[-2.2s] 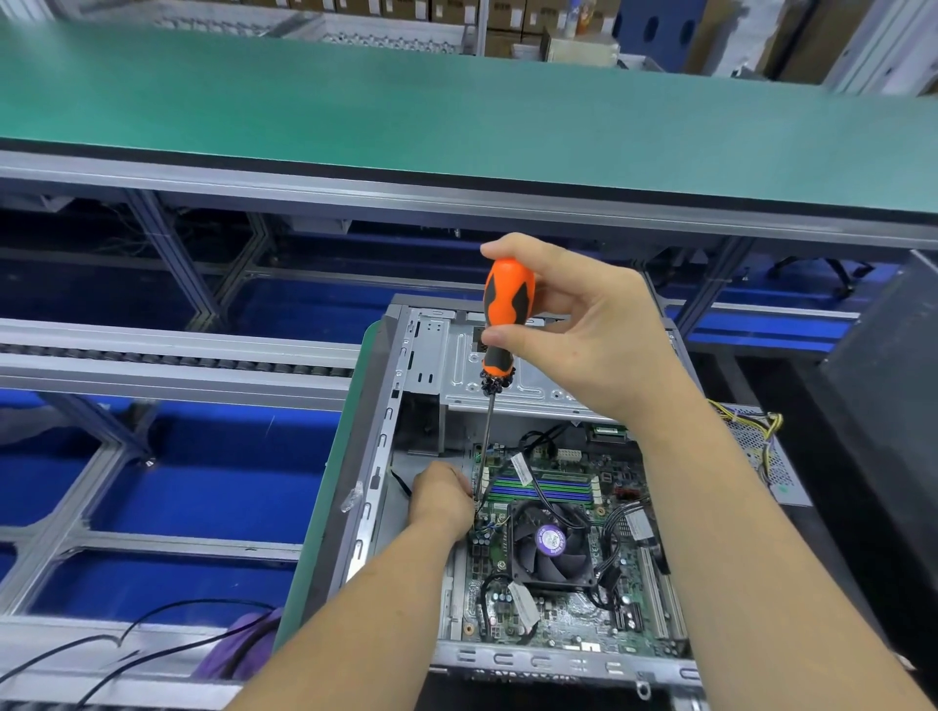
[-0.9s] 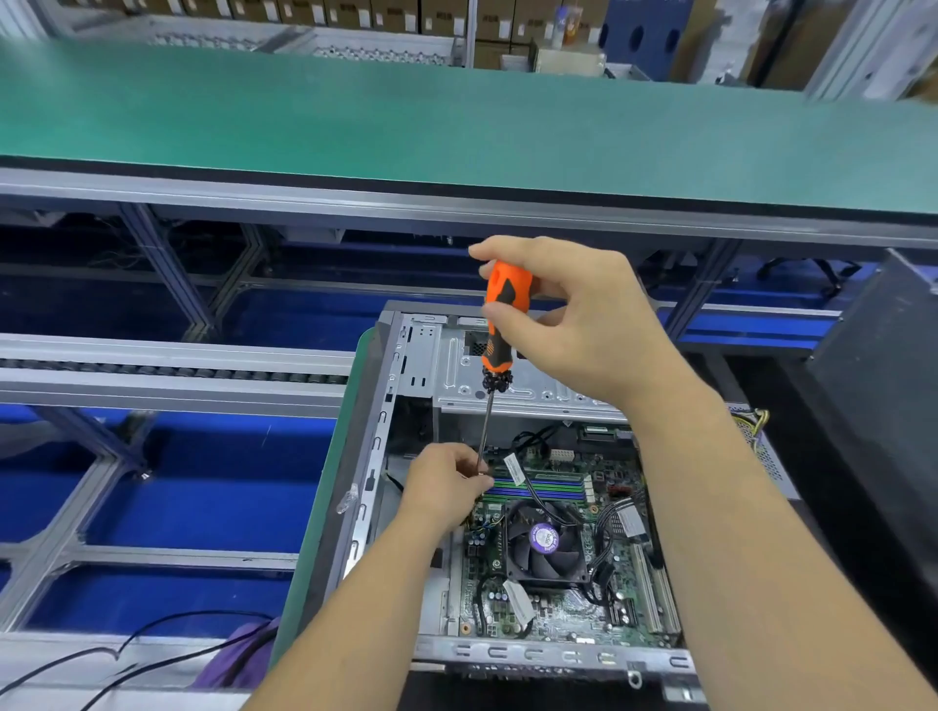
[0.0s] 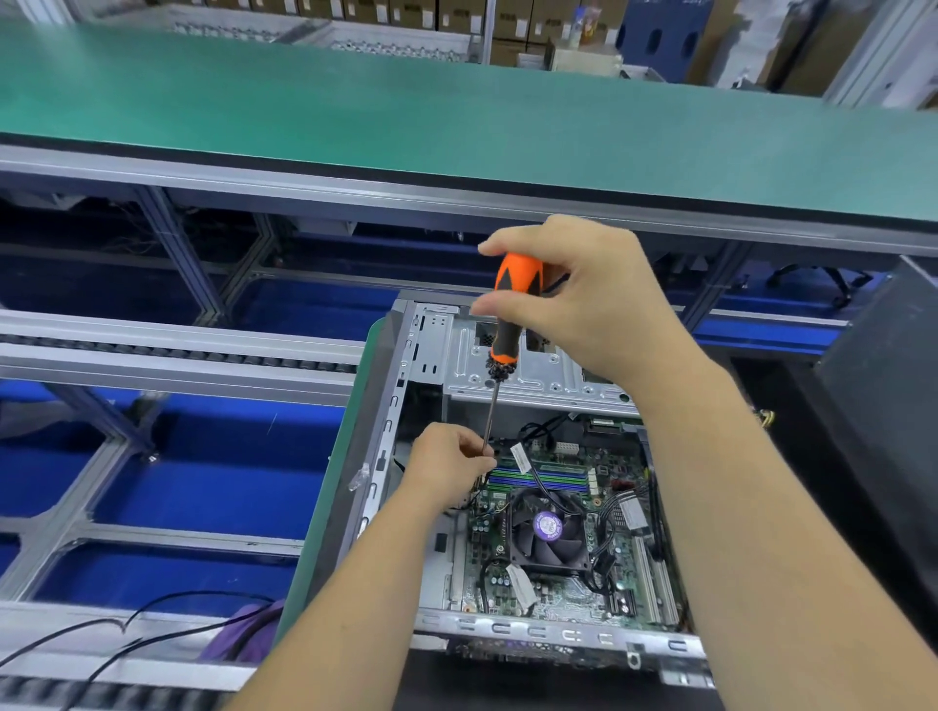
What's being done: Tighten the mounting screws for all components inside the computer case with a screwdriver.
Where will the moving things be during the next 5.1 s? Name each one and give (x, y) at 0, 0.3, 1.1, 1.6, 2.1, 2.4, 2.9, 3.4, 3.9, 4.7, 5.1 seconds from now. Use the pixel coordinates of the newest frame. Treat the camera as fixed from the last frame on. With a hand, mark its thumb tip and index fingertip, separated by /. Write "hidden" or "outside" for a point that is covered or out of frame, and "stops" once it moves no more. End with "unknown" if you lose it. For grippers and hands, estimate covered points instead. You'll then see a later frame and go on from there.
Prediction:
left hand: (488, 459)/(489, 462) (496, 449)/(484, 457) (500, 428)/(492, 441) (498, 423)/(500, 428) (503, 420)/(497, 425) (494, 420)/(498, 430) (509, 420)/(499, 432) (504, 419)/(502, 434) (501, 412)/(492, 432) (504, 422)/(495, 420) (510, 426)/(500, 433)
right hand: (480, 294)/(480, 239) (478, 291)/(471, 235) (507, 291)/(498, 218) (505, 285)/(512, 213) (501, 276)/(514, 217) (501, 279)/(501, 215) (490, 279)/(499, 226) (508, 276)/(514, 237) (505, 287)/(491, 227) (502, 284)/(500, 221) (500, 288)/(500, 221)

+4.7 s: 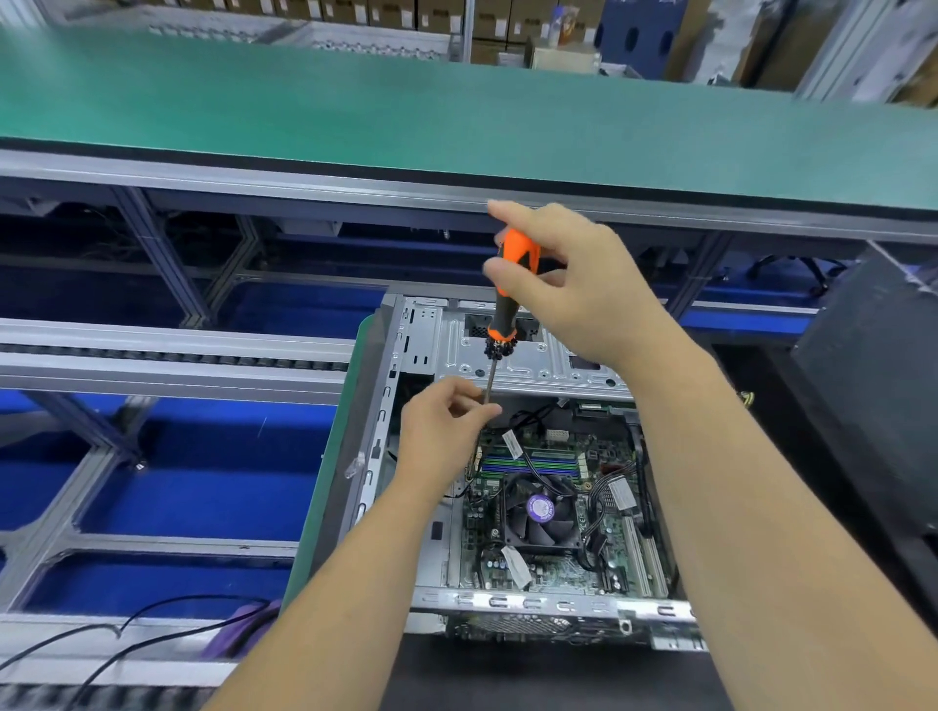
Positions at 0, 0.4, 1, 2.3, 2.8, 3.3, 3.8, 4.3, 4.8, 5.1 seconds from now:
orange and black screwdriver: (503, 324) (504, 326) (506, 325) (500, 328) (537, 312) (603, 310) (667, 286) (702, 263) (691, 270) (727, 259)
small black screw: hidden hidden hidden hidden hidden hidden hidden hidden (659, 286) (567, 317)
left hand: (495, 409)/(487, 407) (501, 413)/(492, 419) (497, 410)/(494, 411) (491, 406)/(496, 393) (509, 348)/(517, 330) (568, 331)/(584, 327) (634, 309)/(644, 300) (665, 293)/(671, 280) (634, 287)/(654, 288) (558, 319)/(560, 314)
right hand: (489, 271)/(486, 210) (487, 275)/(486, 210) (474, 272)/(489, 221) (497, 278)/(491, 230) (541, 268)/(542, 206) (612, 249)/(621, 191) (703, 209)/(715, 153) (744, 177)/(754, 120) (731, 190)/(751, 135) (791, 184)/(829, 130)

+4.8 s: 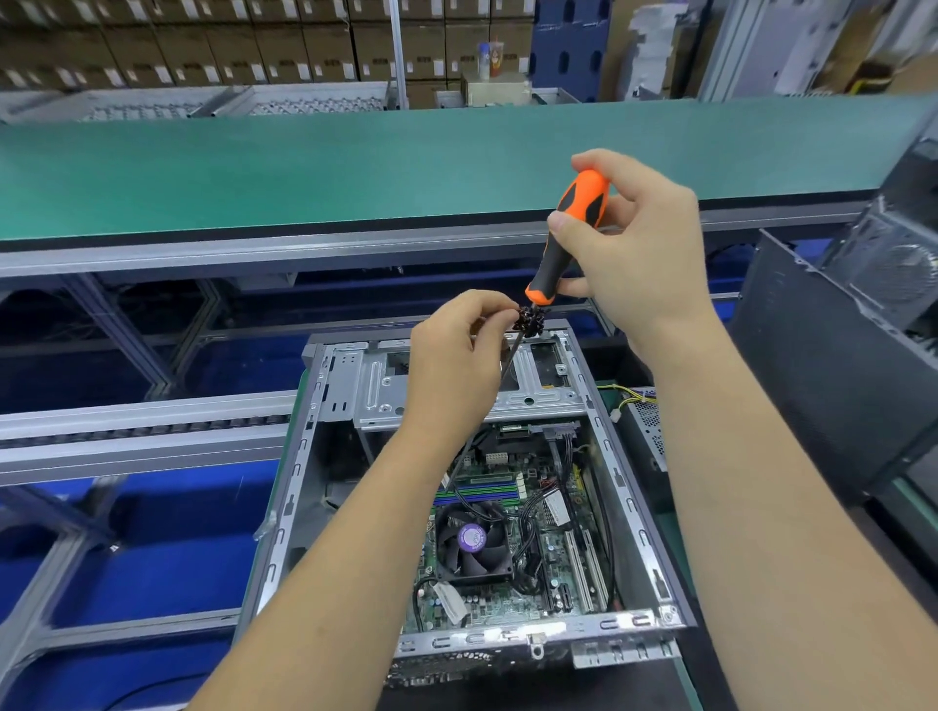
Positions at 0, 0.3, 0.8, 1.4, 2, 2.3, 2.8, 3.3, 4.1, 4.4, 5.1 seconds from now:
orange and black screwdriver: (539, 293) (572, 279) (615, 276) (614, 280) (609, 277) (594, 279) (553, 309) (561, 339) (561, 352) (562, 349) (553, 355)
small black screw: (520, 311) (463, 347) (448, 440) (447, 445) (460, 453) (469, 462) hidden hidden hidden hidden hidden
left hand: (499, 314)/(515, 314) (454, 350)/(455, 345) (440, 438)/(445, 430) (439, 452)/(446, 443) (458, 458)/(460, 456) (471, 464)/(469, 464) (509, 483)/(518, 481) (513, 489)/(526, 492) (534, 516)/(515, 533) (524, 519)/(508, 533) (532, 507)/(515, 534)
right hand: (553, 219)/(562, 167) (608, 206)/(624, 156) (664, 209)/(685, 162) (662, 214)/(683, 172) (650, 207)/(669, 158) (629, 210)/(643, 150) (547, 254)/(544, 195) (551, 291)/(553, 243) (555, 306)/(554, 260) (557, 305)/(557, 260) (543, 320)/(545, 270)

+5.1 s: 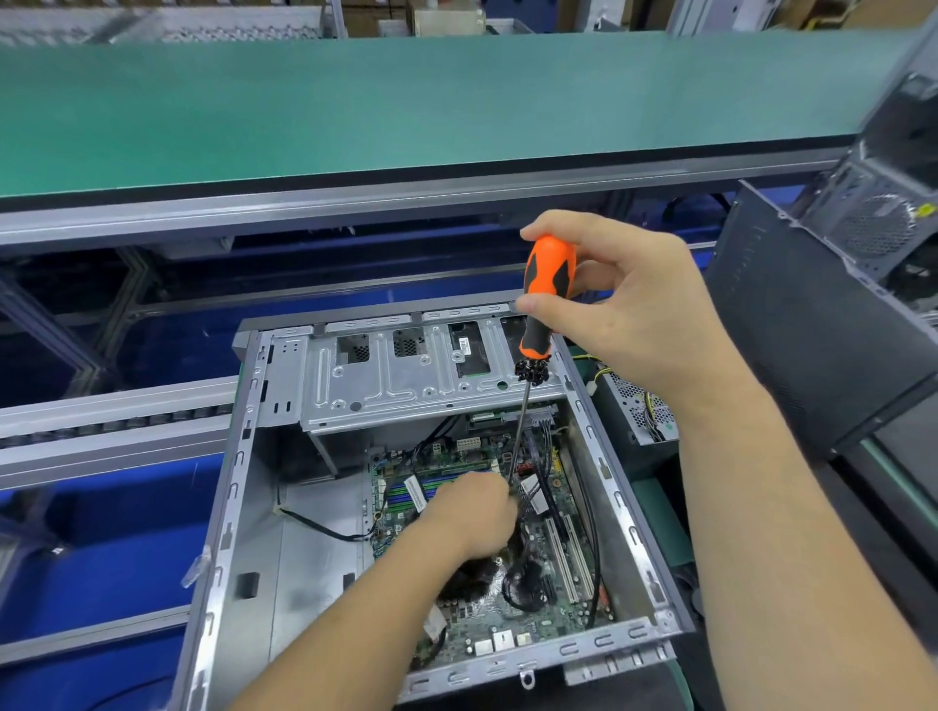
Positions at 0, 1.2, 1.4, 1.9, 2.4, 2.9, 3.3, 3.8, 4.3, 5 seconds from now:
orange and black screwdriver: (535, 344) (533, 339) (529, 342) (540, 340) (547, 340) (547, 339) (551, 336) (554, 328) (574, 301) (582, 296)
left hand: (510, 498)/(493, 528) (532, 564)/(516, 553) (530, 562)/(516, 553) (531, 561)/(515, 551) (533, 562)/(515, 552) (532, 559)/(515, 550) (530, 559)/(514, 552) (528, 542)/(512, 545) (495, 482)/(496, 472) (504, 482)/(502, 483)
right hand: (521, 302)/(522, 239) (534, 278)/(528, 218) (518, 288)/(511, 236) (533, 291)/(520, 232) (540, 291)/(533, 235) (545, 286)/(538, 233) (549, 282)/(543, 228) (553, 272)/(551, 213) (578, 232)/(577, 170) (589, 224)/(584, 162)

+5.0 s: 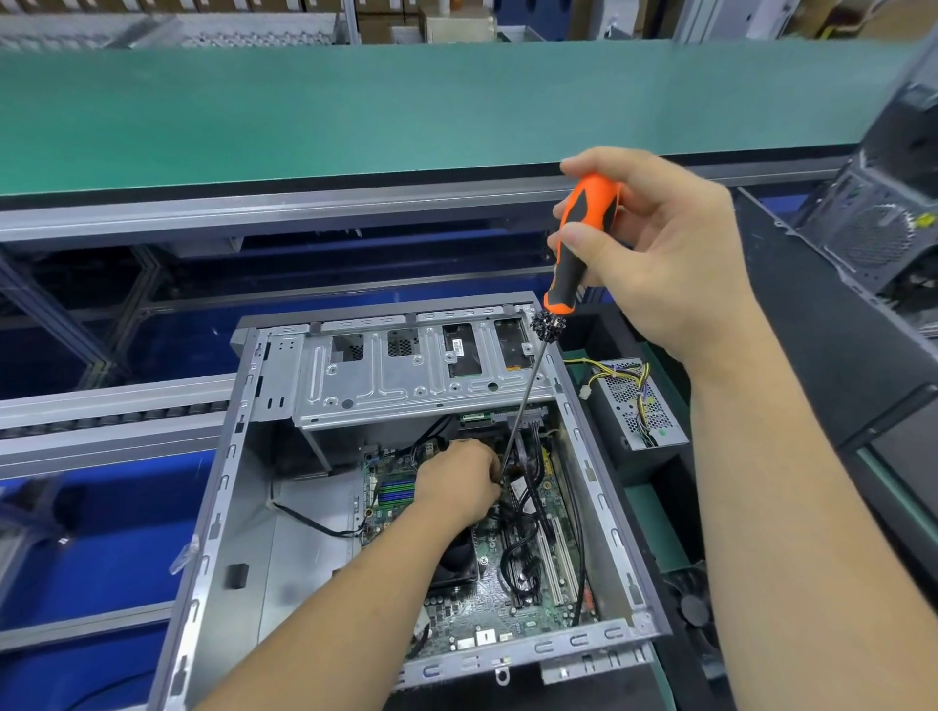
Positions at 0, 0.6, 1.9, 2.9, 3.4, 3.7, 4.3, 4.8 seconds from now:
orange and black screwdriver: (560, 299) (552, 311) (527, 326) (533, 331) (543, 327) (545, 329) (533, 337) (531, 338)
right hand: (567, 229)/(562, 168) (553, 242)/(550, 177) (526, 276)/(518, 198) (516, 288)/(523, 211) (529, 278)/(540, 205) (532, 279)/(543, 205) (518, 291)/(522, 214) (522, 290)/(513, 195)

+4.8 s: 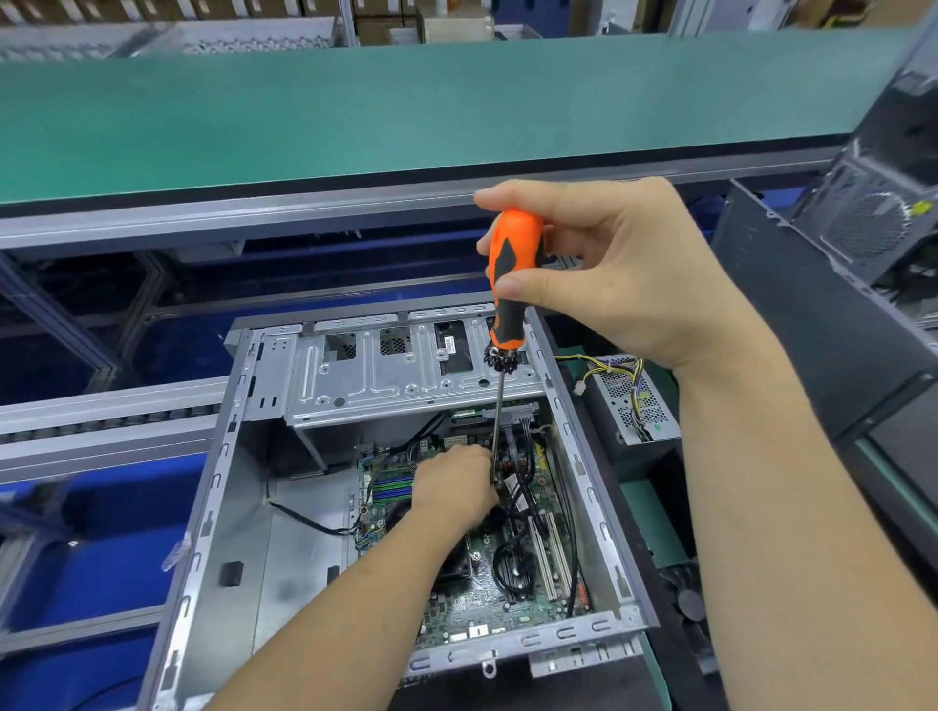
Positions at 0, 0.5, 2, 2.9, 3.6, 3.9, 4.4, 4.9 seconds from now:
left hand: (482, 485)/(477, 481) (487, 480)/(486, 478) (463, 489)/(485, 453) (462, 490)/(482, 460) (473, 476)/(493, 462) (480, 468)/(493, 471) (464, 484)/(475, 473) (473, 485)/(494, 478)
right hand: (497, 284)/(485, 189) (503, 272)/(499, 166) (508, 293)/(502, 226) (503, 293)/(495, 226) (500, 297)/(492, 228) (497, 298)/(487, 231) (481, 307)/(473, 245) (493, 306)/(491, 247)

